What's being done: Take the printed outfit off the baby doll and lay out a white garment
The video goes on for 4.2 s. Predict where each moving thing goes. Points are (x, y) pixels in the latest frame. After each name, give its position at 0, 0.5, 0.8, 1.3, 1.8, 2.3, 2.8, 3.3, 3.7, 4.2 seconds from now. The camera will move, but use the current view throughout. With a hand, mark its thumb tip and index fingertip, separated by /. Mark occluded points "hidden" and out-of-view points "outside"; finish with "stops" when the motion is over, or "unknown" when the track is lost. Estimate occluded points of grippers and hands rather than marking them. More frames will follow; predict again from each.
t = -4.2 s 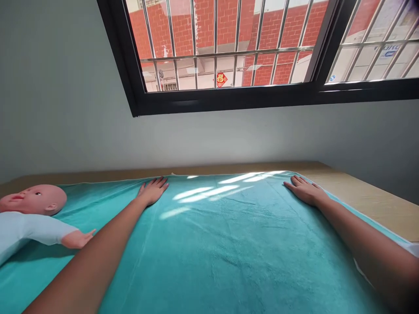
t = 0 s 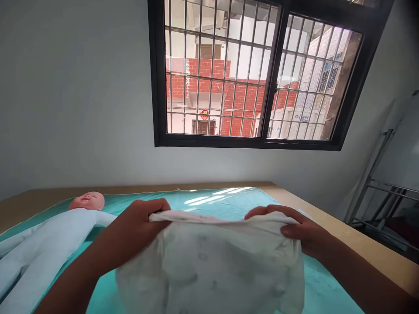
white baby garment: (213, 266) (212, 266) (214, 270) (200, 250) (202, 251) (202, 247) (201, 244) (207, 253) (206, 253) (201, 254)
left hand: (172, 217)/(166, 228) (166, 222)/(157, 232) unknown
right hand: (281, 235)/(262, 230) (284, 250)/(271, 251) (284, 241)/(264, 232) (224, 213)/(225, 215) (241, 219)/(237, 220) (237, 215)/(243, 222) (243, 212)/(243, 217) (242, 211)/(239, 213) (234, 222)/(235, 228) (236, 220)/(233, 220)

